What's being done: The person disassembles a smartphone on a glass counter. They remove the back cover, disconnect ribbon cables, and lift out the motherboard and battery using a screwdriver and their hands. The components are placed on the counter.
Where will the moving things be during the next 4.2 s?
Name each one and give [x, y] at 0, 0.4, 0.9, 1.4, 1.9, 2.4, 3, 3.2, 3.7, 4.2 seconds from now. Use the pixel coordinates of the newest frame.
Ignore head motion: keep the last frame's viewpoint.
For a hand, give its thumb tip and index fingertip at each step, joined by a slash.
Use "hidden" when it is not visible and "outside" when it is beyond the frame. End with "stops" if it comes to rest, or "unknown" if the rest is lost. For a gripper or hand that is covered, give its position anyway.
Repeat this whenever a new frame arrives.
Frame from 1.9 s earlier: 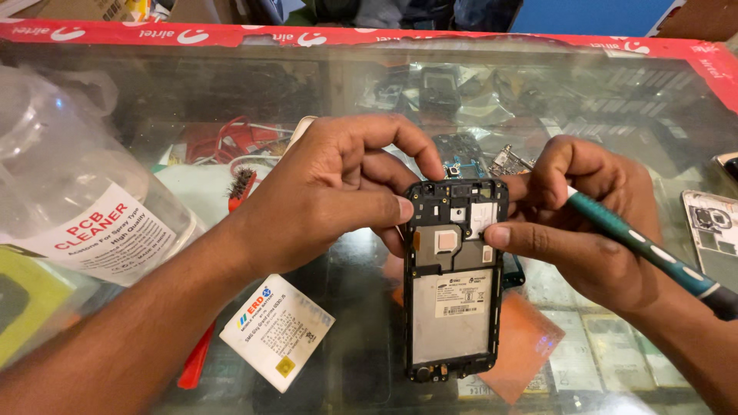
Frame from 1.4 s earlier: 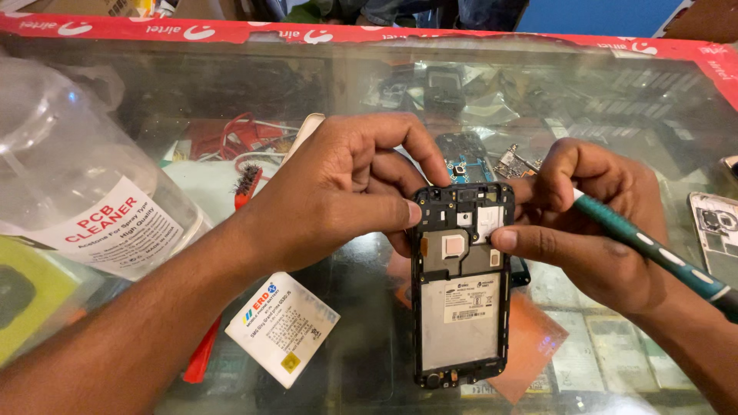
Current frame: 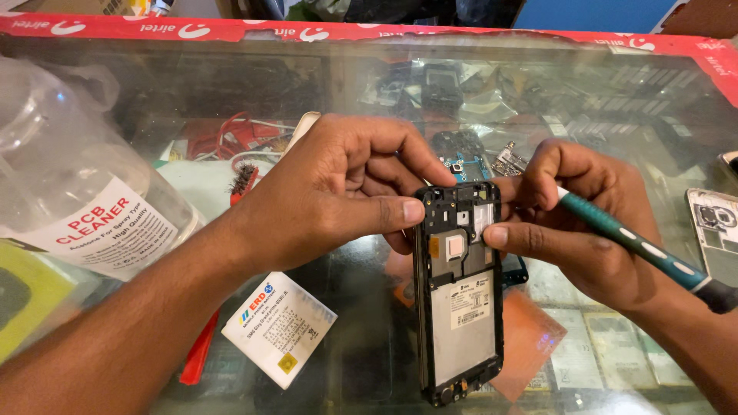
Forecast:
black smartphone chassis: [459, 288] [456, 288] [448, 288] [463, 304] [465, 306] [467, 307] [464, 308] [470, 322] [467, 310] [466, 311]
green precision screwdriver: [630, 241] [629, 244] [627, 247] [624, 279] [614, 275] [601, 277] [601, 286] [615, 289] stops
left hand: [425, 211]/[442, 187] [408, 210]/[435, 192] [446, 233]/[450, 209] [457, 249]/[458, 234] [462, 249]/[465, 231] [465, 254]/[462, 239] [463, 253]/[462, 240] [470, 266]/[472, 250] [463, 254]/[463, 240] [460, 255]/[459, 239]
right hand: [497, 231]/[543, 210] [494, 233]/[542, 214] [512, 216]/[517, 208] [520, 244]/[536, 230] [509, 248]/[515, 236] [502, 250]/[504, 235] [493, 242]/[512, 230] [505, 240]/[521, 228] [511, 247]/[524, 238] [515, 249]/[528, 239]

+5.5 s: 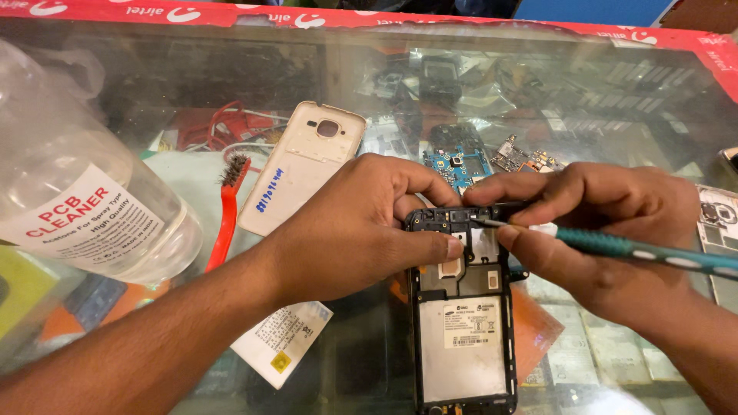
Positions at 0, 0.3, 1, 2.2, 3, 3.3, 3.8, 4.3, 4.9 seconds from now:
black smartphone chassis: [462, 304] [462, 298] [466, 294] [434, 290] [406, 264] [409, 263] [405, 273] stops
green precision screwdriver: [623, 248] [611, 200] [589, 206] [528, 220] [556, 200] [615, 179] [560, 246] [625, 230] [663, 200]
blue smartphone motherboard: [460, 168] [460, 168] [460, 168] [461, 179] [474, 188] [485, 176] [478, 210] [461, 239] [458, 233]
left hand: [458, 250]/[462, 234] [454, 242]/[457, 225] [456, 236]/[459, 220] [412, 208]/[423, 209] [377, 191]/[364, 196] [380, 189]/[365, 196] [450, 207]/[462, 151] [441, 222]/[464, 189] [442, 239]/[467, 183]
right hand: [511, 231]/[519, 230] [513, 209]/[515, 207] [517, 201]/[522, 206] [485, 215]/[504, 190] [495, 213]/[548, 180] [516, 193]/[568, 158] [483, 235]/[516, 214] [498, 222]/[553, 207] [555, 206]/[571, 192]

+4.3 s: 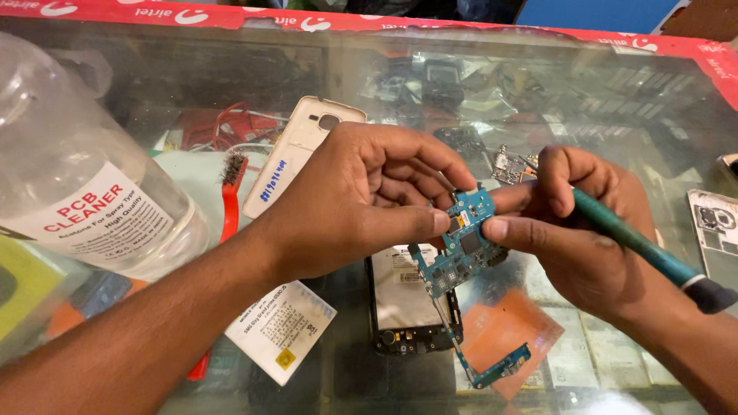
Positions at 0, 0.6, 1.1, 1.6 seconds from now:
green precision screwdriver: [624, 233] [662, 204] [616, 233] [607, 223]
left hand: [444, 223]/[467, 191] [444, 240]/[469, 185] [443, 252]/[472, 187] [447, 251]/[475, 191]
right hand: [499, 224]/[553, 209] [556, 209]/[571, 195] [512, 233]/[518, 225] [507, 230]/[511, 224]

